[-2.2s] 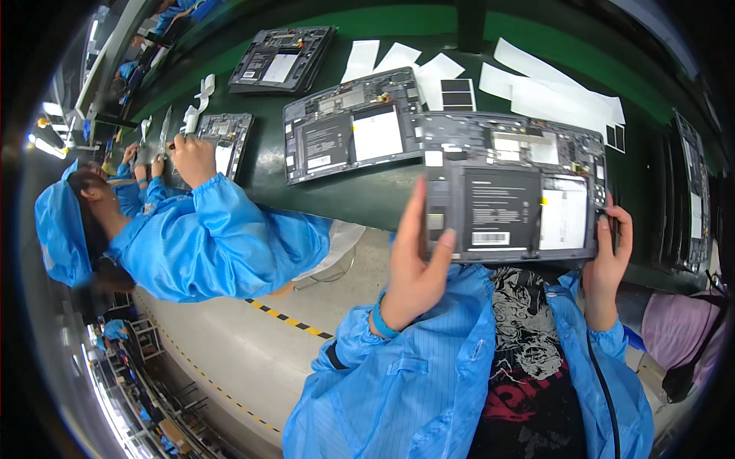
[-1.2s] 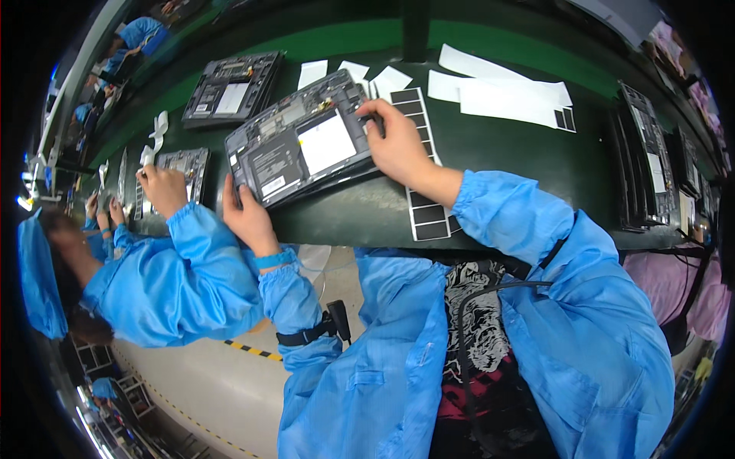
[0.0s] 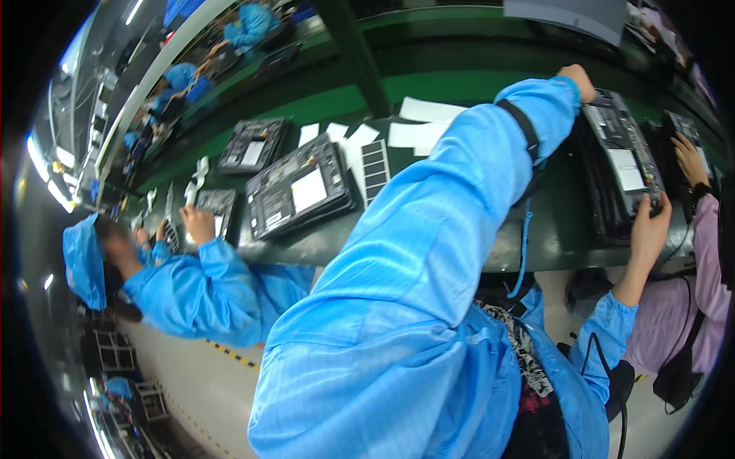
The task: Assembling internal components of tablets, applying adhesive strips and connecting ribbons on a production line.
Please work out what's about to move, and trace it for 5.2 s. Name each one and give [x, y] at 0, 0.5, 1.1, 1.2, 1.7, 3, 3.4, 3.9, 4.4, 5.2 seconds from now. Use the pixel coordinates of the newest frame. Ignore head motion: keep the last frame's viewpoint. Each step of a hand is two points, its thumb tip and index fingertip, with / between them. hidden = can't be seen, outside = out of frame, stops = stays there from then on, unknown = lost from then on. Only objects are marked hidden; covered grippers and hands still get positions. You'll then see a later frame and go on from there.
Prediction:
open tablet with exposed battery: [620, 151] [630, 128] [479, 218] [480, 220] [483, 224] [465, 212] stops
black tweezers: hidden hidden hidden hidden [532, 213] [421, 240] [424, 243] [433, 246] [497, 174] [493, 182]
small black adhesive strip: hidden hidden hidden hidden hidden hidden hidden [396, 249] [456, 187] [454, 191]
left hand: [584, 87]/[575, 84] [582, 51]/[584, 49] [439, 273]/[423, 227] [437, 264]/[423, 230] [387, 262]/[380, 231] [390, 259]/[397, 235] [392, 256]/[397, 235] [393, 255]/[398, 237] [429, 230]/[427, 209] [441, 223]/[441, 196]
right hand: [647, 190]/[661, 187] [662, 194]/[676, 180] [557, 202]/[554, 176] [554, 206]/[550, 182] [525, 245]/[529, 215] [407, 242]/[410, 242] [410, 242]/[406, 232] [420, 242]/[411, 229] [485, 171]/[484, 163] [480, 177]/[485, 172]

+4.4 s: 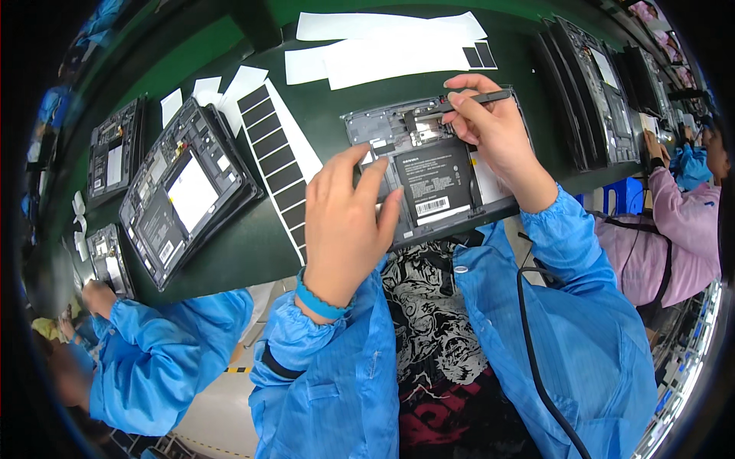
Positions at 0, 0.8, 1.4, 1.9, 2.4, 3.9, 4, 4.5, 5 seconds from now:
black tweezers: [471, 101] [465, 111] [466, 111] [468, 110] [466, 110] [384, 202] [378, 205] [376, 211] [390, 227]
left hand: [389, 192]/[380, 164] [399, 176]/[394, 138] [420, 174]/[410, 130] [412, 172]/[396, 137] [415, 165]/[409, 126] [325, 244]/[328, 217] [322, 246]/[330, 215] [330, 240]/[334, 215] [333, 234]/[333, 217]
right hand: [454, 97]/[447, 86] [447, 105]/[450, 97] [447, 105]/[453, 102] [449, 105]/[453, 99] [447, 105]/[453, 101] [363, 209]/[369, 207] [361, 211]/[366, 208] [359, 215]/[346, 195] [373, 221]/[354, 206]

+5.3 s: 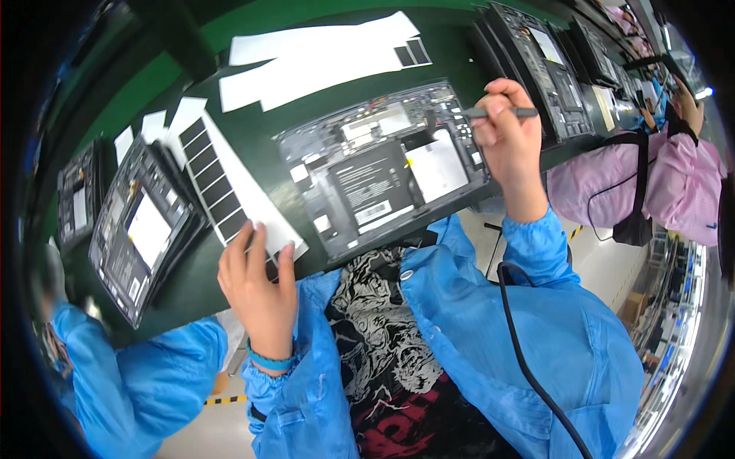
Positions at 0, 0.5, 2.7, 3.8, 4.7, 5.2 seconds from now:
black tweezers: [496, 112] [466, 87] [468, 96] [467, 97] [466, 93] [467, 59]
small black adhesive strip: [341, 188] [421, 104] [423, 111] [420, 111] hidden hidden
left hand: [280, 247]/[264, 226] [441, 154]/[424, 116] [448, 168]/[442, 123] [441, 160]/[441, 124] [447, 145]/[438, 107] [269, 226]/[266, 204]
right hand: [490, 100]/[486, 85] [459, 81]/[450, 77] [462, 88]/[455, 86] [461, 91]/[456, 88] [464, 84]/[456, 87] [464, 46]/[457, 56]

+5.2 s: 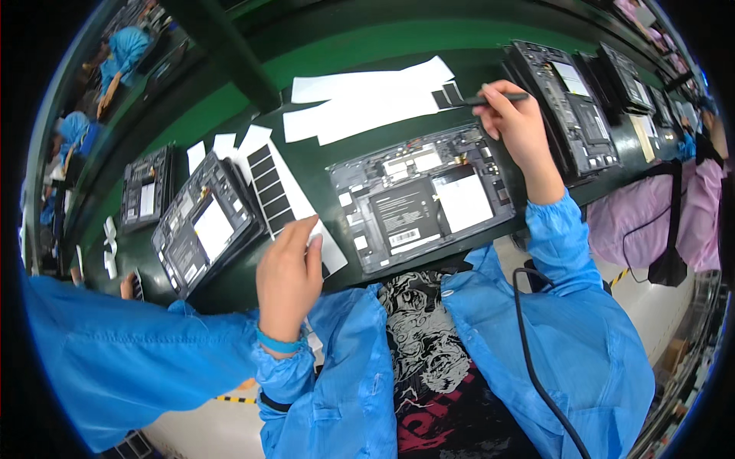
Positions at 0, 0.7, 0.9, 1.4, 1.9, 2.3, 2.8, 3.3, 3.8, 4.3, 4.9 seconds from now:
black tweezers: [491, 100] [476, 78] [473, 79] [471, 80] [475, 79] [472, 81] [471, 79] [484, 83] [462, 123] [460, 129] [458, 131]
small black adhesive strip: hidden [449, 90] [449, 90] [449, 90] [449, 90] [449, 90] [449, 90] [434, 97] [419, 140] stops
left hand: [316, 236]/[316, 219] [457, 125]/[438, 105] [455, 127]/[436, 106] [459, 128]/[437, 108] [460, 130]/[438, 110] [458, 129]/[436, 109] [458, 128]/[437, 109] [416, 88]/[408, 91] [416, 145]/[410, 160] [413, 147]/[395, 158] [413, 147]/[395, 155]
right hand: [487, 88]/[483, 97] [463, 77]/[466, 82] [461, 78]/[464, 83] [460, 80]/[460, 84] [466, 75]/[459, 70] [463, 77]/[462, 79] [463, 75]/[457, 73] [473, 76]/[463, 75] [453, 117]/[444, 119] [448, 129]/[441, 126] [448, 132]/[440, 129]

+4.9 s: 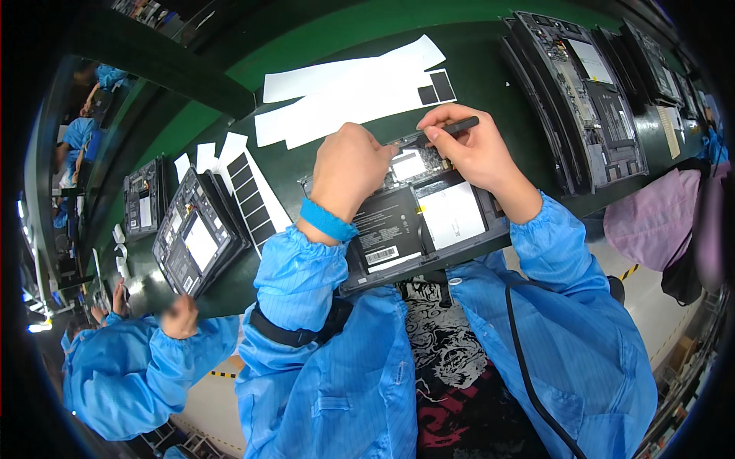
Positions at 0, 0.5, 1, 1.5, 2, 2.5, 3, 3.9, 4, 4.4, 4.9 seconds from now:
open tablet with exposed battery: [410, 201] [410, 201] [410, 201] [410, 201] [410, 201] [407, 201] [406, 201] [200, 254] stops
black tweezers: [443, 131] [443, 131] [441, 124] [452, 116] [499, 121] [503, 168] [506, 175] hidden hidden hidden hidden
left hand: [392, 149]/[374, 159] [393, 152]/[363, 163] [392, 156]/[355, 176] [401, 150]/[361, 171] [300, 210]/[301, 230] [357, 266]/[320, 229] [353, 269]/[320, 227] [175, 273]/[166, 268] [179, 268]/[169, 263] [409, 231]/[403, 158] [607, 152]/[564, 95]
right hand: [430, 132]/[421, 129] [429, 132]/[421, 129] [427, 127]/[423, 125] [443, 102]/[441, 110] [502, 112]/[476, 107] [499, 173]/[493, 149] [500, 180]/[493, 157] [229, 254]/[215, 229] [230, 254]/[217, 227] [638, 172]/[626, 152] [626, 128]/[624, 121]

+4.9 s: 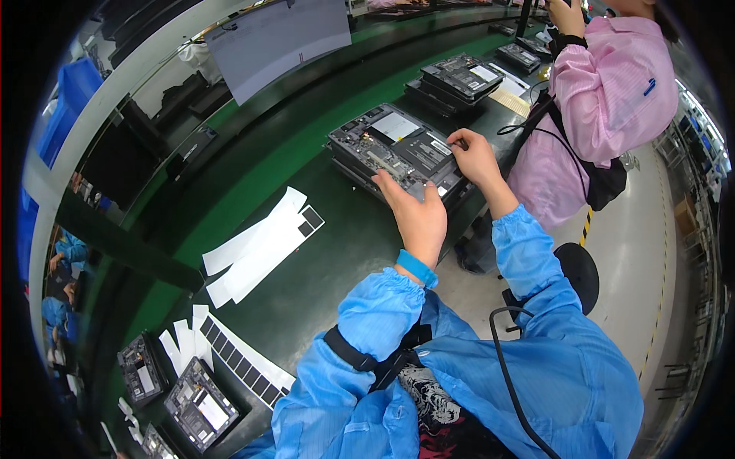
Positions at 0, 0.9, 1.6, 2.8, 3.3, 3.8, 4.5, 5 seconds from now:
open tablet with exposed battery: [399, 151] [298, 306] [323, 306] [301, 315] stops
black tweezers: hidden [371, 273] hidden [295, 365] [301, 364] [302, 366] [315, 269] [303, 263]
small black adhesive strip: hidden hidden hidden [280, 391] [280, 391] [280, 391] [276, 338] [276, 299]
left hand: [428, 182]/[380, 171] [333, 383]/[315, 361] [276, 333]/[273, 316] [297, 390]/[278, 366] [291, 387]/[278, 364] [292, 388]/[278, 364] [282, 384]/[268, 367] [290, 337]/[274, 318]
right hand: [454, 145]/[450, 142] [372, 294]/[367, 291] [381, 251]/[374, 244] [288, 371]/[290, 369] [296, 370]/[298, 369] [297, 370]/[285, 366] [304, 270]/[295, 267] [295, 266]/[290, 266]

